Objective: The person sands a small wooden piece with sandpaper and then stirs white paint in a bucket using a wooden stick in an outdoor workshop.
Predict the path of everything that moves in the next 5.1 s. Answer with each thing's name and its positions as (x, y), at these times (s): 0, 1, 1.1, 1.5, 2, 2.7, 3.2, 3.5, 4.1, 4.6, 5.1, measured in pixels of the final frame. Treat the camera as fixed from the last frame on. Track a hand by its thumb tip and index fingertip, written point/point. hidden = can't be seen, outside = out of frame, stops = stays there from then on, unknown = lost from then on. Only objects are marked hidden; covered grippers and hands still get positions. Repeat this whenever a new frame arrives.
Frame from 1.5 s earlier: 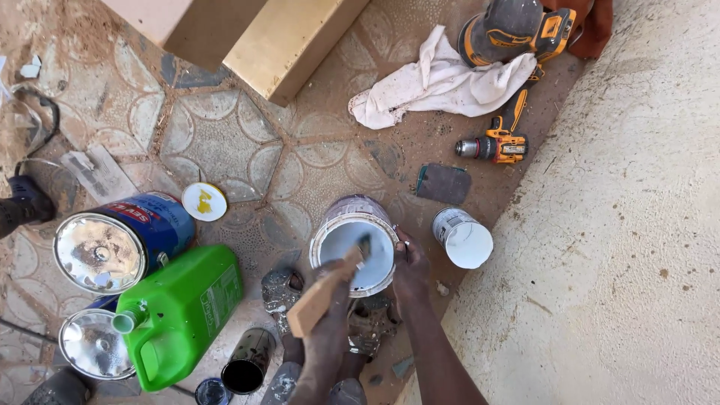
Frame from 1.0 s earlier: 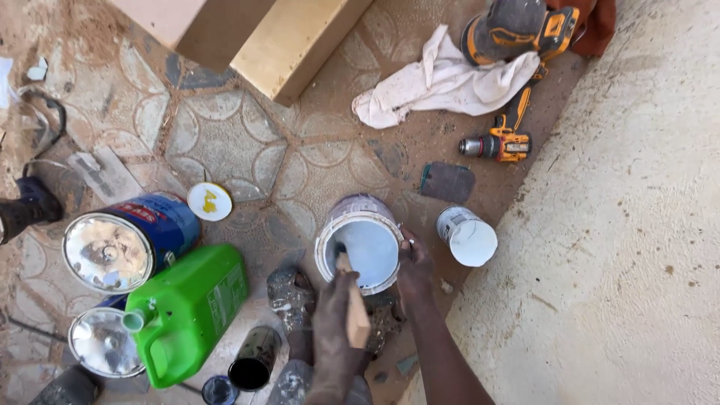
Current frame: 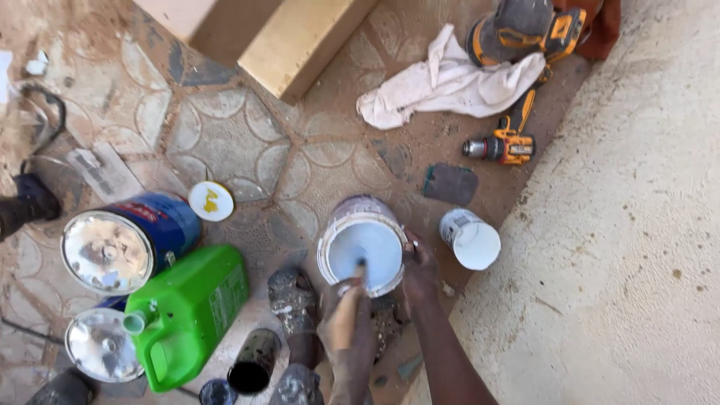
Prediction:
green plastic jug: (187, 315) (173, 349) (175, 364) (183, 351) (170, 375) (213, 316) (201, 328) (175, 330) (197, 317) (201, 313) (157, 347)
small translucent white jug cap: (134, 323) (134, 323) (182, 358) (259, 366) (244, 372) (254, 361) (260, 356) (260, 356) (266, 396) outside (212, 362)
left hand: (354, 294)/(352, 277) (188, 376)/(154, 370) (200, 382)/(169, 365) (240, 387)/(244, 339) (240, 385)/(232, 333) (247, 362)/(271, 329) (241, 360)/(263, 325) (218, 379)/(217, 383) (252, 382)/(251, 381) outside (190, 370)/(202, 349)
right hand: (404, 241)/(401, 227) (282, 350)/(288, 333) (222, 382)/(239, 348) (280, 369)/(287, 370) (285, 391)/(294, 356) (300, 359)/(303, 361) outside (232, 317)/(246, 283) (223, 337)/(258, 262) (224, 359)/(250, 282) (251, 398)/(272, 374)

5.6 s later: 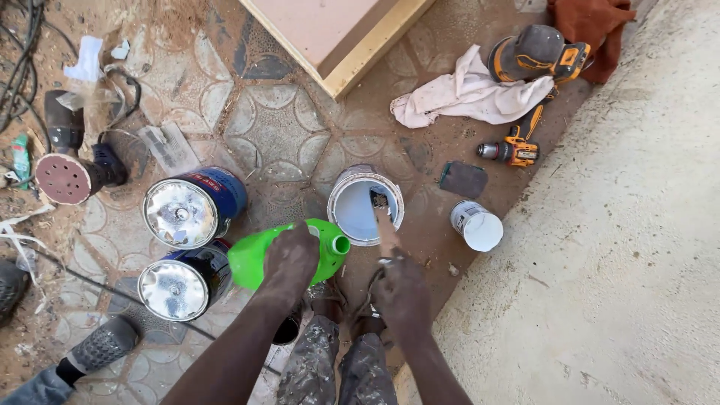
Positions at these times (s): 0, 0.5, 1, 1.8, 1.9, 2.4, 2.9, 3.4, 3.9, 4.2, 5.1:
wooden stirring stick: (387, 232) (387, 232) (387, 232) (387, 232) (387, 232) (387, 232) (387, 232) (387, 232) (387, 232) (387, 232) (402, 256)
green plastic jug: (286, 254) (279, 274) (313, 331) (316, 338) (318, 339) (316, 336) (319, 309) (279, 262) (292, 256) stops
small translucent white jug cap: hidden hidden hidden hidden hidden hidden (312, 270) (259, 279) (295, 275) (301, 277) (303, 257)
left hand: (308, 240)/(304, 240) (308, 226)/(302, 235) (296, 281)/(299, 290) (322, 260)/(322, 276) (325, 261)/(325, 276) (326, 258)/(319, 270) (304, 272)/(306, 289) (255, 280)/(256, 282) (291, 271)/(278, 276) (298, 277)/(286, 276) (400, 268)/(407, 259)
right hand: (379, 278)/(384, 261) (363, 297)/(357, 287) (327, 289)/(339, 284) (331, 278)/(330, 278) (326, 276)/(326, 276) (328, 277)/(332, 277) (322, 283)/(334, 270) (294, 308)/(308, 260) (303, 275)/(309, 259) (300, 273)/(310, 270) (421, 235)/(420, 231)

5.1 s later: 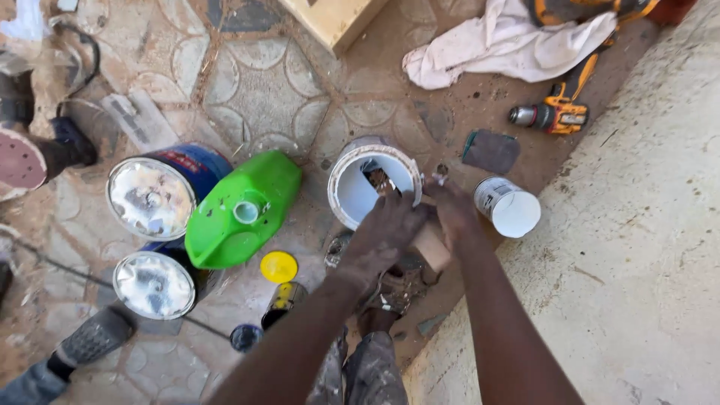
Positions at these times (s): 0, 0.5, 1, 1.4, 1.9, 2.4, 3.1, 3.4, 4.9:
wooden stirring stick: (407, 214) (360, 226) (372, 238) (351, 217) (345, 222) (349, 222) (362, 238) (365, 238) (357, 250)
left hand: (403, 226)/(412, 216) (369, 231)/(354, 212) (369, 269)/(380, 223) (355, 217)/(352, 206) (354, 222)/(348, 216) (358, 218)/(352, 211) (372, 241)/(373, 234) (383, 238)/(383, 230) (367, 258)/(361, 233)
right hand: (430, 188)/(429, 185) (426, 198)/(428, 189) (423, 230)/(427, 225) (430, 231)/(434, 212) (436, 214)/(435, 188) (435, 215)/(436, 183) (428, 227)/(427, 197) (428, 226)/(432, 199) (420, 271)/(423, 255)

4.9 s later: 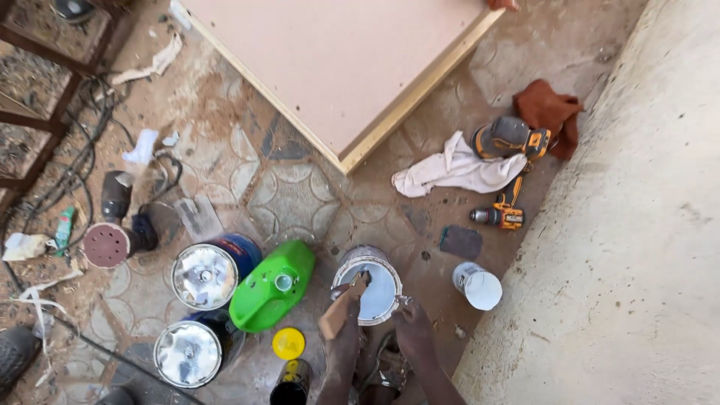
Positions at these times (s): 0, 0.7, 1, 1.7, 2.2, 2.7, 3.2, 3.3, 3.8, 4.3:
wooden stirring stick: (347, 301) (361, 298) (359, 290) (354, 284) (368, 296) (362, 276) (349, 274) (359, 279) (366, 290) (351, 277)
left hand: (355, 307)/(350, 288) (366, 297)/(354, 280) (363, 290)/(358, 274) (360, 292)/(352, 270) (370, 303)/(363, 279) (369, 282)/(358, 269) (356, 278)/(348, 264) (361, 298)/(355, 267) (368, 296)/(363, 277) (361, 285)/(359, 275)
right hand: (395, 315)/(399, 303) (402, 287)/(408, 267) (403, 283)/(408, 263) (406, 283)/(405, 270) (404, 285)/(403, 276) (403, 280)/(411, 265) (408, 288)/(411, 274) (406, 287)/(408, 272) (402, 292)/(397, 275) (395, 299)/(396, 280)

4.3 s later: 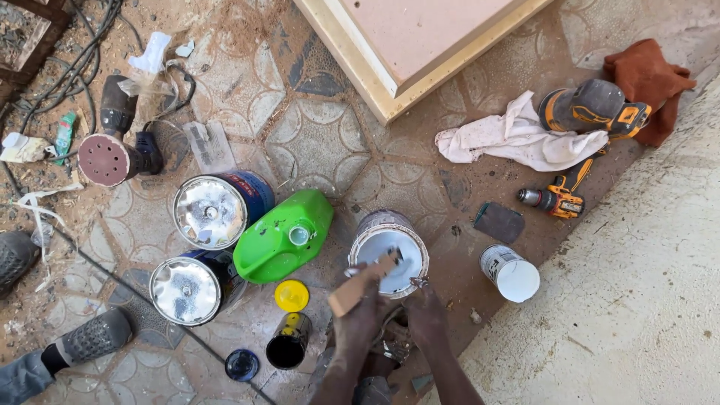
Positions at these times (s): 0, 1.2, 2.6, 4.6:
wooden stirring stick: (369, 279) (357, 288) (354, 294) (360, 315)
left hand: (380, 290)/(377, 278) (370, 291)/(363, 268) (363, 307)/(362, 281) (371, 344)/(353, 314)
right hand: (410, 308)/(413, 286) (413, 310)/(417, 285) (408, 309)/(405, 287) (382, 300)/(367, 315)

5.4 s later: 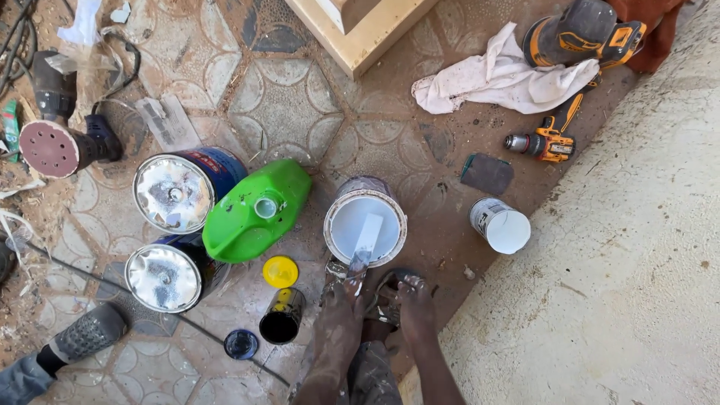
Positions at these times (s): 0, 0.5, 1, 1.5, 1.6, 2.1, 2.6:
wooden stirring stick: (354, 273) (340, 321) (346, 313) (355, 278) (352, 283) (388, 307) (464, 256)
left hand: (361, 303)/(344, 287) (346, 345)/(322, 333) (344, 334)/(337, 330) (357, 297)/(340, 274) (353, 308)/(339, 283) (385, 334)/(373, 301) (476, 265)/(460, 258)
right hand: (404, 286)/(403, 285) (409, 270)/(409, 263) (409, 270)/(407, 264) (407, 270)/(406, 268) (407, 271)/(402, 270) (457, 286)/(449, 285) (486, 288)/(465, 285)

